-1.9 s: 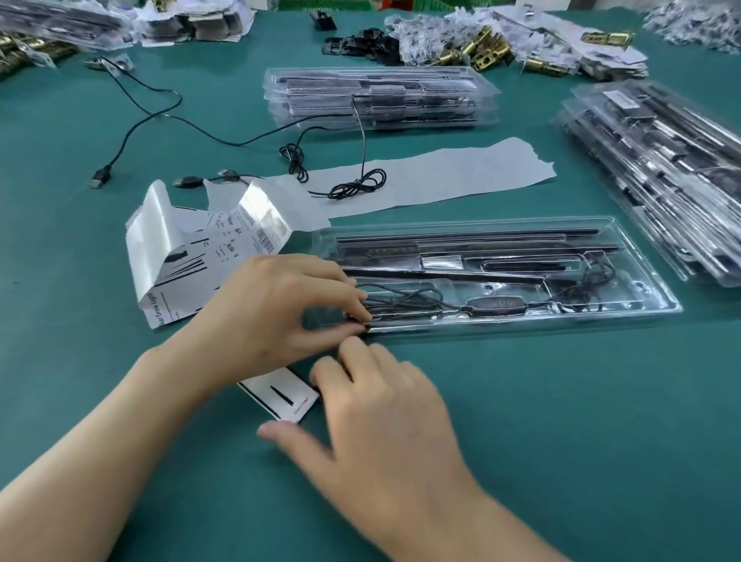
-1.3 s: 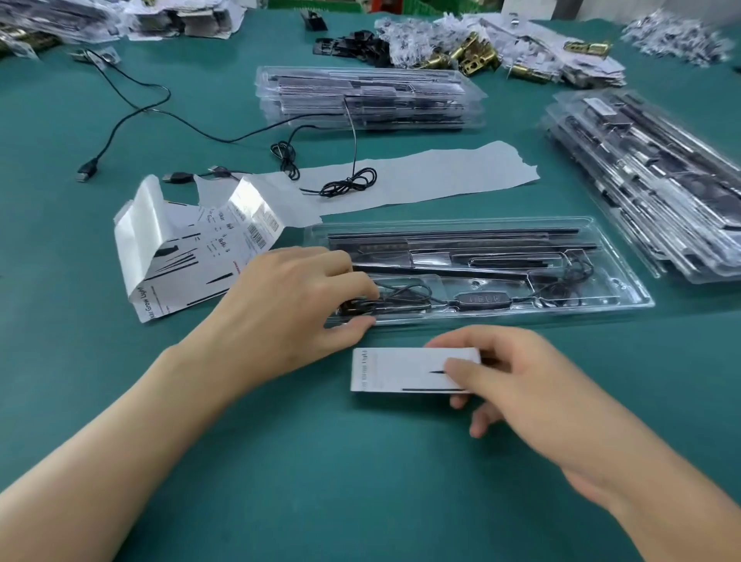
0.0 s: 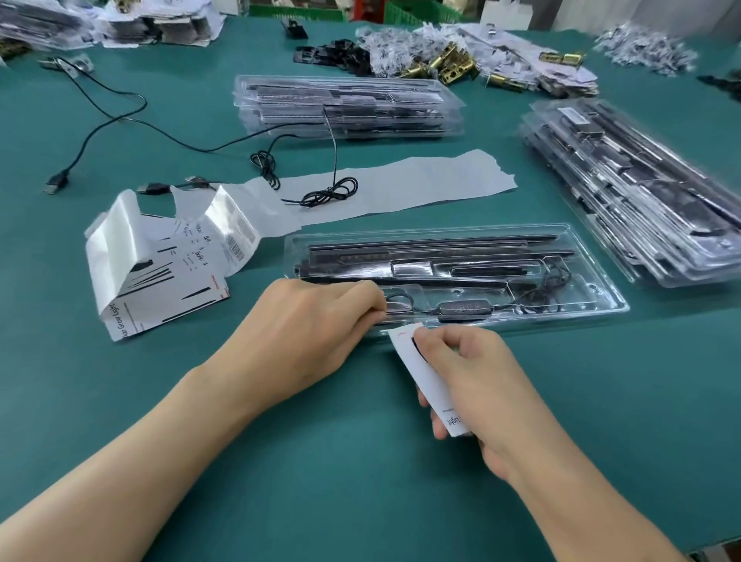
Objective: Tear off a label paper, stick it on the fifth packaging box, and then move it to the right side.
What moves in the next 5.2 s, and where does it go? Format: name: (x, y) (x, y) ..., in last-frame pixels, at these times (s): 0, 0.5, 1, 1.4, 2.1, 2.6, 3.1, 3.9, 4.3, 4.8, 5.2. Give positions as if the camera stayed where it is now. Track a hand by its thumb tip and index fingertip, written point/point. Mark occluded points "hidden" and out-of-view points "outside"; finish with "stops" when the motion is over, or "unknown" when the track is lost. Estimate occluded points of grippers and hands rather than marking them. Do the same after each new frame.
small white folded instruction card: (431, 380) (411, 375) (387, 354) (411, 351) (422, 345) (393, 337) (383, 312) (382, 308) (373, 307) (369, 311) (357, 304)
left hand: (375, 301)/(367, 307) (376, 299)/(366, 300) (374, 302)/(366, 301) (376, 300)/(370, 299) (375, 301)/(366, 303) (375, 303)/(368, 303) (374, 302)/(367, 299) (373, 305)/(367, 304) (374, 320)/(369, 314) (310, 281)/(258, 307) (309, 304)/(286, 321)
right hand: (418, 326)/(409, 360) (415, 345)/(411, 340) (389, 319)/(393, 324) (422, 353)/(446, 318) (440, 357)/(479, 329) (410, 352)/(431, 332) (400, 312)/(421, 320) (432, 310)/(418, 294) (404, 315)/(407, 313) (396, 345)/(383, 320) (315, 318)/(338, 312)

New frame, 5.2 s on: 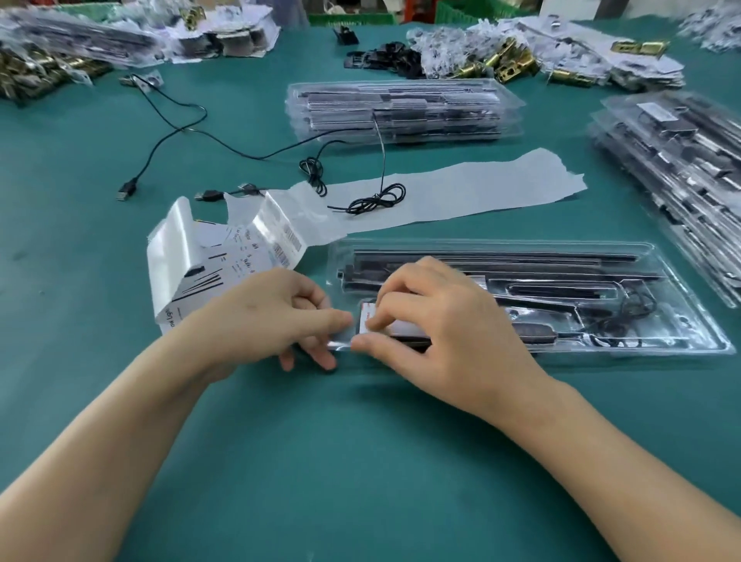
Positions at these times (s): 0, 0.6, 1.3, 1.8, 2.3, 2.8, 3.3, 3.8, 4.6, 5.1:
clear plastic packaging tray with black lamp parts and cable: (521, 298) (521, 278) (524, 276) (517, 287) (522, 279) (520, 278) (517, 277) (509, 280) (518, 287) (516, 279)
small white folded instruction card: (403, 322) (411, 311) (406, 295) (402, 299) (411, 276) (405, 275) (396, 271) (385, 270) (391, 278) (392, 265)
left hand: (353, 317)/(328, 333) (366, 312)/(357, 304) (375, 294)/(362, 288) (379, 297)/(362, 289) (404, 305)/(374, 254) (377, 295)/(379, 255) (363, 292)/(366, 251) (353, 283)/(364, 258) (370, 277)/(362, 267) (352, 255)/(359, 265)
right hand: (359, 335)/(382, 328) (412, 309)/(409, 324) (449, 308)/(439, 297) (440, 297)/(425, 299) (434, 292)/(437, 291) (419, 297)/(430, 296) (423, 268)/(430, 284) (409, 267)/(415, 282) (415, 293)/(414, 306) (442, 292)/(422, 259)

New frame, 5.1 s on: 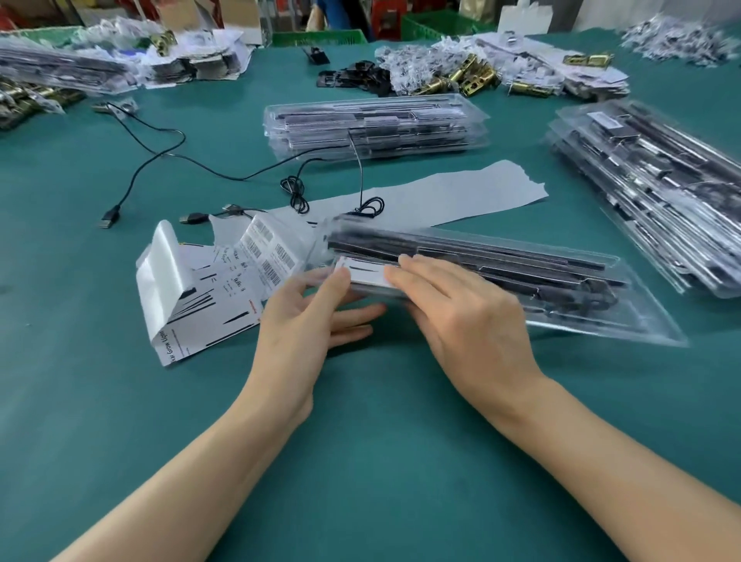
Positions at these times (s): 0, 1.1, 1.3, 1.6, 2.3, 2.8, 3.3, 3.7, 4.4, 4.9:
clear plastic packaging tray with black lamp parts and cable: (489, 280) (493, 291) (491, 290) (494, 281) (482, 271) (474, 313) (472, 347) stops
small white folded instruction card: (376, 275) (392, 299) (391, 297) (379, 284) (381, 237) (377, 283) (368, 316) (369, 316) hidden hidden
left hand: (338, 268)/(346, 277) (371, 307)/(377, 309) (371, 303)/(374, 301) (367, 293)/(354, 258) (303, 231)/(309, 233) (319, 280)/(318, 268) (297, 266)/(279, 239) (274, 262)/(275, 243) (297, 262)/(287, 258) (294, 261)/(289, 268)
right hand: (424, 296)/(404, 268) (419, 302)/(421, 307) (415, 305)/(413, 302) (420, 296)/(414, 281) (404, 241)/(406, 226) (392, 263)/(399, 255) (376, 290)/(387, 284) (312, 220)/(324, 258) (301, 256)/(311, 235) (304, 251)/(315, 225)

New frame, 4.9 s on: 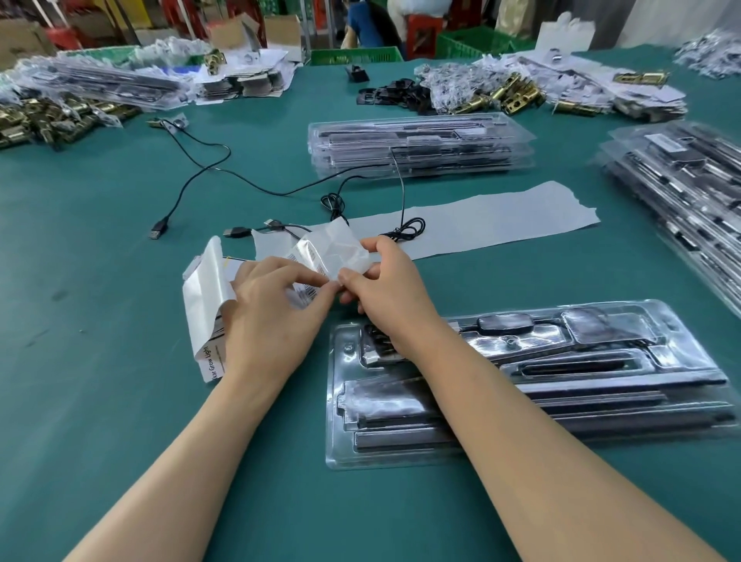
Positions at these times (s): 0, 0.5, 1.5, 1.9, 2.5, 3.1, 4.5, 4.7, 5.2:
small white barcode label: hidden hidden hidden hidden (257, 276) (431, 274) (617, 316) (629, 274) (648, 270)
left hand: (335, 281)/(329, 288) (334, 284)/(324, 291) (336, 283)/(326, 292) (321, 286)/(322, 294) (287, 252)/(294, 260) (425, 293)/(415, 298) (616, 300)/(608, 302) (615, 266)/(588, 237) (625, 285)/(617, 303)
right hand: (343, 270)/(356, 245) (340, 272)/(354, 244) (341, 276)/(360, 242) (344, 275)/(360, 243) (352, 276)/(360, 240) (439, 302)/(434, 306) (642, 305)/(654, 316) (652, 272)/(656, 284) (668, 297)/(669, 298)

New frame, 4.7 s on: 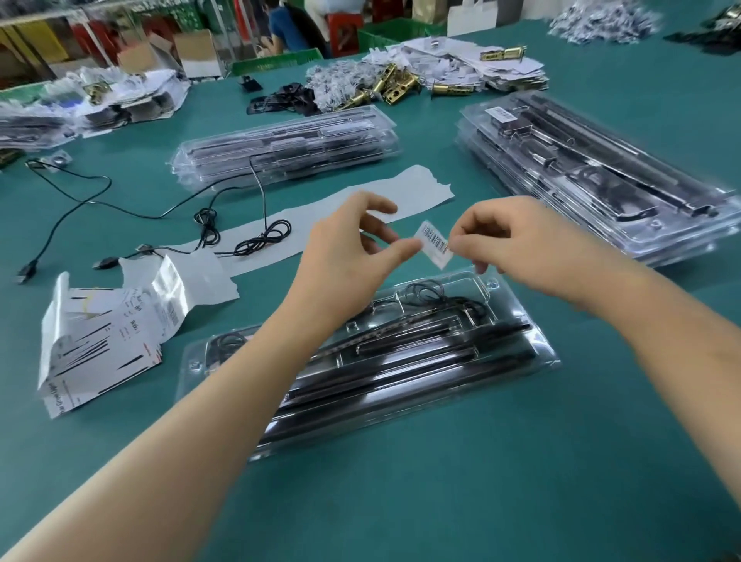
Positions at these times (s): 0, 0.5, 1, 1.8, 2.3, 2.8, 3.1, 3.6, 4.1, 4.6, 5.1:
clear plastic packaging tray with black lamp parts and cable: (368, 362) (368, 362) (368, 362) (368, 362) (368, 362) (368, 362) (368, 362) (368, 362) (345, 368) (330, 366) (334, 371)
small white barcode label: (433, 245) (434, 239) (438, 284) (439, 295) (439, 295) (437, 295) (433, 297) (434, 297) (434, 291) (452, 287) (455, 292)
left hand: (416, 240)/(396, 217) (417, 256)/(419, 273) (412, 277)/(406, 291) (426, 283)/(409, 299) (426, 287)/(407, 296) (436, 290)/(416, 280) (418, 272)/(416, 279) (391, 345)/(367, 297) (383, 342)/(360, 282) (345, 269)/(341, 285) (367, 293)/(357, 301)
right hand: (447, 240)/(450, 250) (447, 261)/(443, 262) (439, 252)/(448, 262) (440, 277)/(454, 288) (439, 282)/(454, 287) (435, 273)/(458, 259) (428, 274)/(454, 263) (430, 270)/(442, 256) (409, 266)/(405, 265) (398, 253)/(407, 270) (399, 256)/(410, 271)

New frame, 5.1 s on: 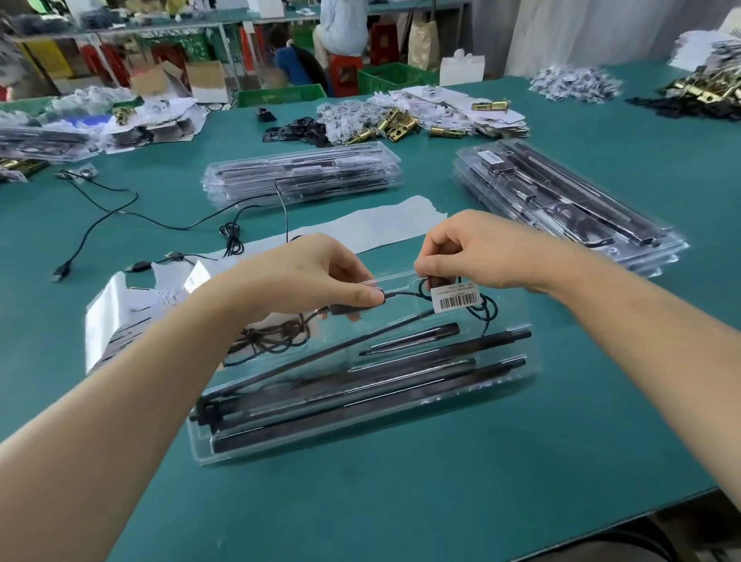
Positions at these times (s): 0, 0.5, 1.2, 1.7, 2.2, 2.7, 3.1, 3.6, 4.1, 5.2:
clear plastic packaging tray with black lamp parts and cable: (359, 356) (356, 360) (355, 354) (365, 364) (361, 387) (355, 401) (358, 402) (356, 404) (357, 328) (515, 154)
small white folded instruction card: (266, 333) (265, 338) (286, 340) (299, 342) (283, 362) (268, 389) (272, 387) (271, 385) (302, 371) hidden
small white barcode label: (456, 297) (455, 299) (454, 301) (459, 312) (456, 318) (451, 323) (452, 322) (451, 315) (372, 200) (443, 107)
left hand: (388, 293)/(377, 301) (384, 298)/(373, 300) (429, 299)/(428, 268) (442, 303)/(436, 290) (468, 282)/(434, 292) (456, 311)/(431, 306) (454, 289)/(431, 313) (450, 305)/(433, 326) (368, 208)/(370, 229) (512, 213)/(510, 205)
right hand: (411, 266)/(420, 279) (430, 265)/(441, 284) (496, 230)/(473, 236) (502, 228)/(480, 231) (497, 226)/(476, 232) (494, 230)/(477, 238) (491, 234)/(472, 240) (485, 226)/(470, 229) (494, 250)/(479, 279) (556, 173)/(588, 147)

